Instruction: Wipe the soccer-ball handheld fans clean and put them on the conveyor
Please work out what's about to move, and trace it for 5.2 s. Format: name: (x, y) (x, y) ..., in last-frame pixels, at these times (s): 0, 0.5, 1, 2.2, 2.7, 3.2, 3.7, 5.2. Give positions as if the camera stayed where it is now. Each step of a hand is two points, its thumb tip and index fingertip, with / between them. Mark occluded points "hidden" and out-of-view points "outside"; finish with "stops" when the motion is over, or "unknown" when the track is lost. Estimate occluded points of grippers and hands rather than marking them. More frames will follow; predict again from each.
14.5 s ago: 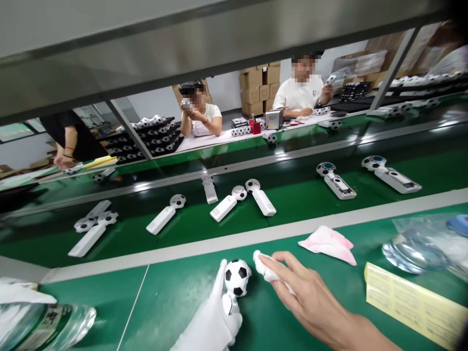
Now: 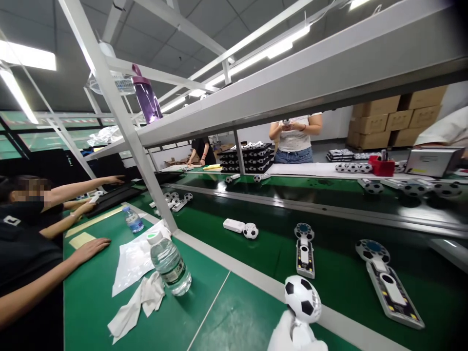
soccer-ball handheld fan: hidden (286, 307) (293, 340) (373, 308) (395, 265) (443, 296) stops

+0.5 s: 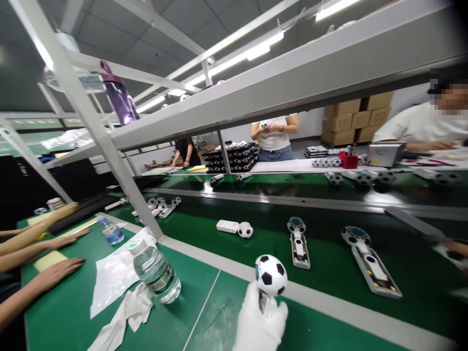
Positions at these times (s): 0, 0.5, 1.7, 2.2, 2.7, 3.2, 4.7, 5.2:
soccer-ball handheld fan: (268, 294) (272, 321) (336, 282) (353, 244) (382, 263) stops
left hand: (279, 303)/(267, 287) (278, 307)/(262, 290) (306, 263)/(307, 265) (324, 266)/(316, 246) outside outside outside/(322, 326) outside/(326, 324)

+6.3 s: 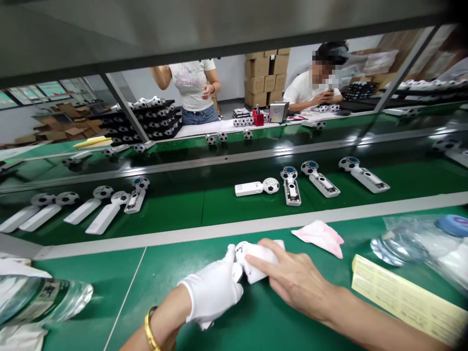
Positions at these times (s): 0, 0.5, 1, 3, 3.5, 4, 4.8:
white foam pad: (261, 261) (257, 260) (250, 257) (326, 236) stops
soccer-ball handheld fan: (238, 272) (240, 269) (242, 274) (250, 187) (280, 178) stops
soccer-ball handheld fan: (257, 187) (257, 187) (257, 187) (257, 187) (322, 173) (320, 199) (246, 275)
right hand: (283, 273)/(250, 258) (278, 272)/(250, 253) (268, 269)/(243, 247) (267, 240)/(260, 240) (249, 237)/(242, 233) (272, 242)/(262, 244) (230, 234)/(217, 234)

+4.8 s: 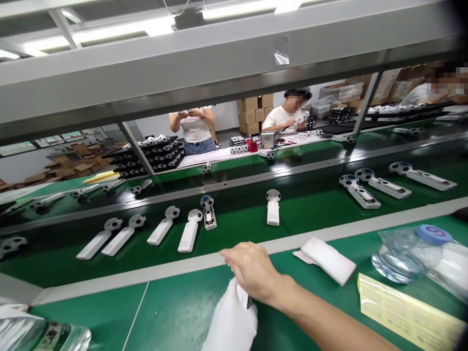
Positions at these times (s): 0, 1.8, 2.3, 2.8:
soccer-ball handheld fan: (244, 291) (272, 205) (288, 199) (288, 199)
soccer-ball handheld fan: (209, 213) (209, 213) (250, 197) (258, 236)
left hand: (248, 285)/(253, 285) (267, 200)/(259, 193) (260, 191)/(257, 191) (259, 237)/(258, 235)

